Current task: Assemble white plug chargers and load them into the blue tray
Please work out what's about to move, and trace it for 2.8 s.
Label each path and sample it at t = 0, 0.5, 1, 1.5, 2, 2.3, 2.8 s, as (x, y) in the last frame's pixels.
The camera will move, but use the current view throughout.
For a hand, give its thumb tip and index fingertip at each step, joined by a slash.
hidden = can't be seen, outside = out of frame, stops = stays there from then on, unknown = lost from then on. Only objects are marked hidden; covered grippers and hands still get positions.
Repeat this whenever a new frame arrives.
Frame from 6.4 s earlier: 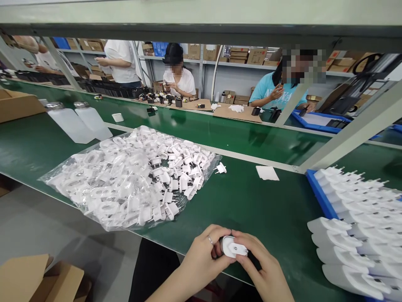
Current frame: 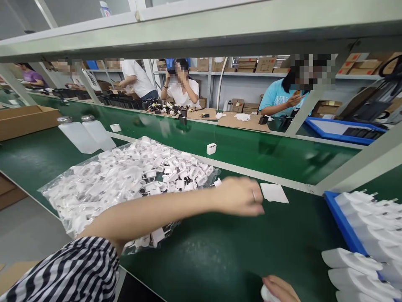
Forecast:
white charger body: (212, 148) (223, 150) (237, 200) (220, 299) outside outside outside
white pronged plug cap: hidden hidden outside (242, 294) (235, 289) (235, 288) (246, 293)
left hand: (255, 207)/(253, 202) (223, 153)/(223, 149) (230, 200)/(235, 189) (226, 299)/(228, 268) (230, 298)/(232, 269) (227, 298)/(230, 271) outside

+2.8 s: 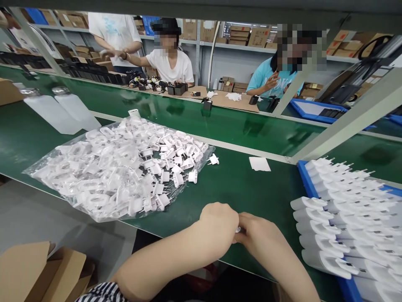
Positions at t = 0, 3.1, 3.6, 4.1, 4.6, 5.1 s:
white charger body: (134, 114) (134, 114) (194, 125) (218, 152) (228, 229) (228, 229)
white pronged plug cap: hidden (256, 242) (245, 242) (235, 241) (233, 228) (232, 222)
left hand: (227, 239)/(230, 239) (250, 267)/(248, 254) (194, 127)/(189, 120) (212, 161)/(213, 154) (227, 233)/(226, 215) (227, 231)/(228, 216)
right hand: (241, 230)/(236, 237) (261, 248)/(244, 220) unknown

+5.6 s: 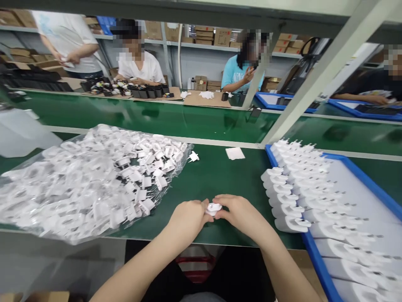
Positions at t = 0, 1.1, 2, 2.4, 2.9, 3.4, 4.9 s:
white charger body: (212, 211) (220, 210) (303, 236) hidden hidden hidden hidden
white pronged plug cap: (214, 206) (216, 210) (281, 216) hidden hidden hidden hidden
row of assembled white chargers: (288, 212) (288, 212) (288, 212) (290, 218) (295, 222) outside (339, 189)
left hand: (211, 216)/(210, 209) (208, 211)/(207, 219) (289, 238)/(280, 201) (300, 250)/(283, 196) (304, 246)/(290, 199) outside (286, 205)/(271, 158)
right hand: (217, 211)/(212, 210) (219, 220)/(223, 218) outside/(278, 275) (291, 298)/(278, 273) (270, 297)/(258, 273) outside (349, 194)/(345, 187)

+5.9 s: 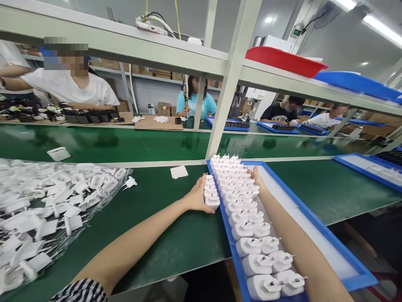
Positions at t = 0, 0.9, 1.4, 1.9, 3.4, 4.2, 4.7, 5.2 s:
row of assembled white chargers: (211, 191) (217, 176) (307, 215) (279, 217) hidden hidden hidden hidden
white charger body: (58, 154) (58, 154) (58, 154) (58, 154) (137, 152) (126, 241) (137, 239) (136, 267)
white pronged plug cap: (130, 182) (130, 182) (130, 182) (130, 182) (130, 182) (130, 182) (128, 175) (116, 284)
left hand: (214, 213)/(204, 172) (227, 187)/(210, 155) (316, 244)/(286, 181) (317, 237)/(287, 202) (143, 158)/(133, 151) (129, 251)/(131, 220) (133, 187)/(138, 178) outside/(99, 251)
right hand: (256, 164)/(243, 166) (287, 177)/(276, 177) (316, 193)/(284, 185) (281, 196)/(262, 193) unknown

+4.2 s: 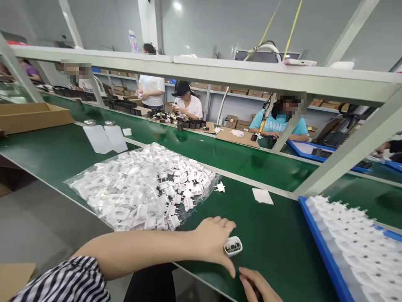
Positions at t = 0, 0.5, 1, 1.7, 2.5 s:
white charger body: (233, 246) (232, 247) (236, 277) (227, 246) (231, 247)
white pronged plug cap: (220, 187) (229, 183) (245, 291) (234, 244) (236, 242)
left hand: (237, 258)/(234, 228) (236, 197)/(237, 188) outside/(244, 253) (230, 252)/(229, 237) (232, 253)/(227, 247)

